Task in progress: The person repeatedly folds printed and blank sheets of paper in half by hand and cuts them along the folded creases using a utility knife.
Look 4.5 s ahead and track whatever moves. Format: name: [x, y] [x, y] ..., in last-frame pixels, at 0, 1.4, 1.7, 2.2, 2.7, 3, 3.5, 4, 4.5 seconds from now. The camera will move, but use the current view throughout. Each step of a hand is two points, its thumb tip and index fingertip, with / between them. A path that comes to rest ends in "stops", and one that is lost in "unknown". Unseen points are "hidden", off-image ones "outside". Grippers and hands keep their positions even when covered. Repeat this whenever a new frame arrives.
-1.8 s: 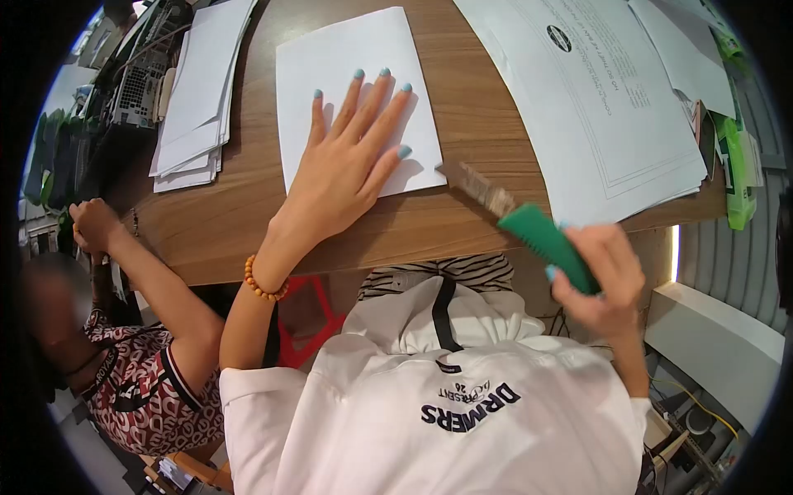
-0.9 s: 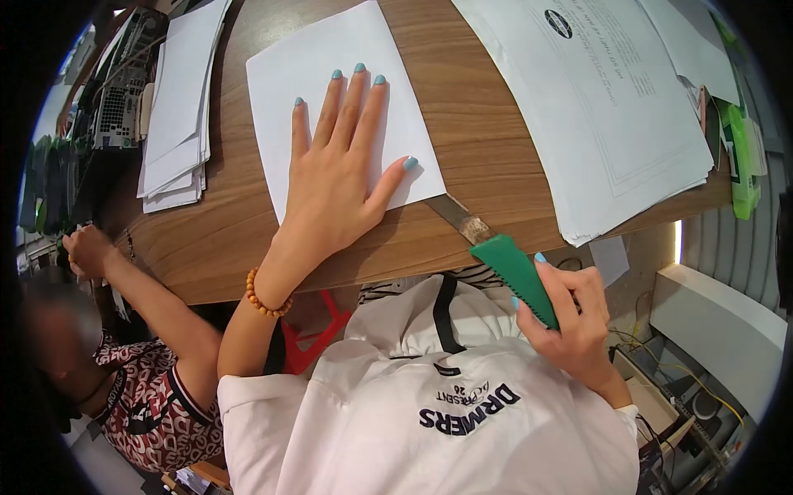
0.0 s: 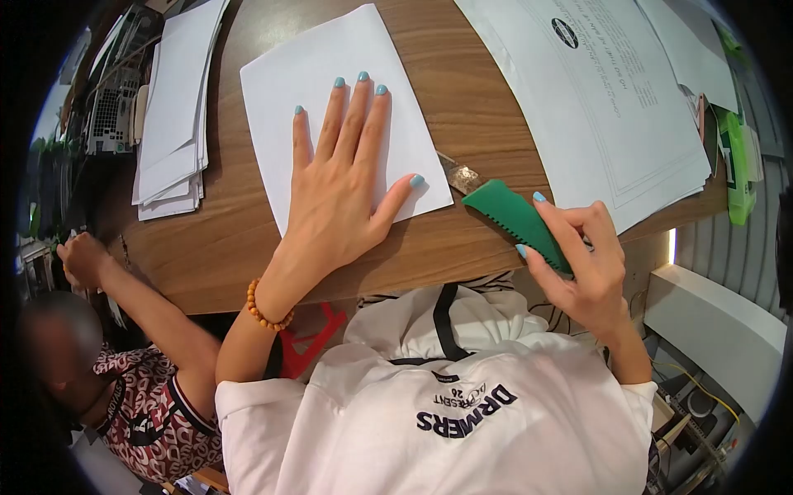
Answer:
green utility knife: [493, 202] outside outside outside outside [411, 5] [324, 37] [311, 29] [311, 29]
small folded white paper: [343, 121] [351, 120] [349, 60] [181, 74] stops
large printed paper sheet: [603, 105] [603, 105] [603, 105] [603, 105] [603, 105] [603, 105] [610, 64] [549, 79] [570, 87]
left hand: [406, 175]/[380, 96] [408, 186]/[365, 101] [412, 190]/[348, 84] [367, 203]/[296, 135] [399, 195]/[387, 115] [416, 146]/[463, 58] [413, 74]/[425, 41] [426, 82]/[438, 39] [463, 217]/[486, 143]
right hand: [537, 245]/[544, 202] [374, 31]/[380, 6] outside [191, 138]/[159, 135] [487, 12]/outside [434, 41]/[451, 14] [592, 124]/[608, 89] [513, 305]/[505, 265] [604, 271]/[604, 270]

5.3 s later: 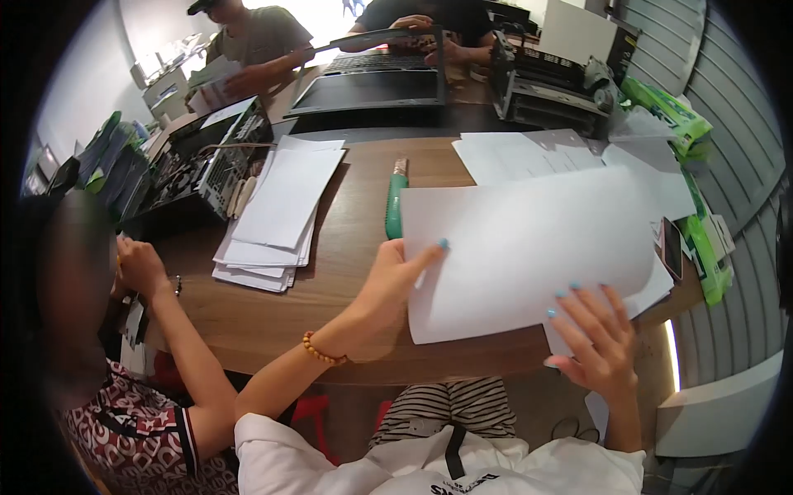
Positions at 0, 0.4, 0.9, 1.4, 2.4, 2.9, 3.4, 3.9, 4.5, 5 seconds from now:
left hand: [440, 249]/[444, 252] [475, 284]/[474, 233] [489, 301]/[502, 266] unknown
right hand: [543, 361]/[554, 318] [526, 346]/[525, 302] [525, 339]/[527, 295] [523, 337]/[523, 293] [676, 261]/[676, 259] [692, 265]/[684, 258] [680, 264]/[672, 258] [687, 264]/[685, 260] [657, 232]/[678, 234] [661, 232]/[688, 228]

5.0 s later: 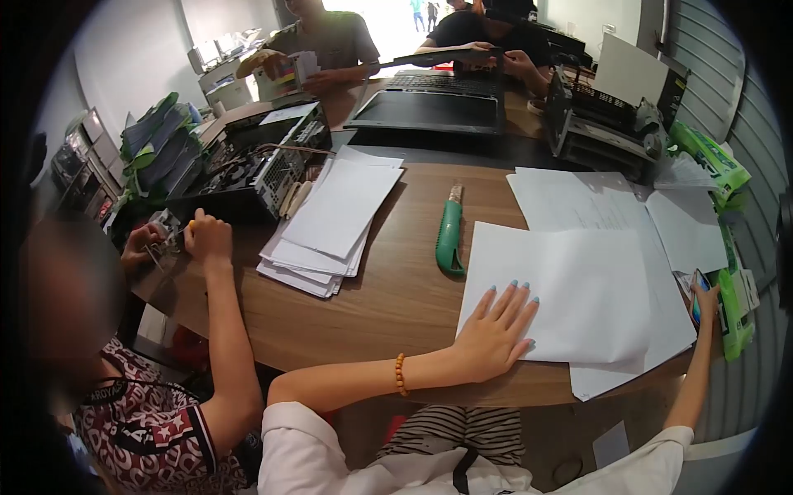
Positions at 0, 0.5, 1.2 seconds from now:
right hand: [692, 283]/[718, 281] [590, 373]/[598, 336] [566, 389]/[584, 348]

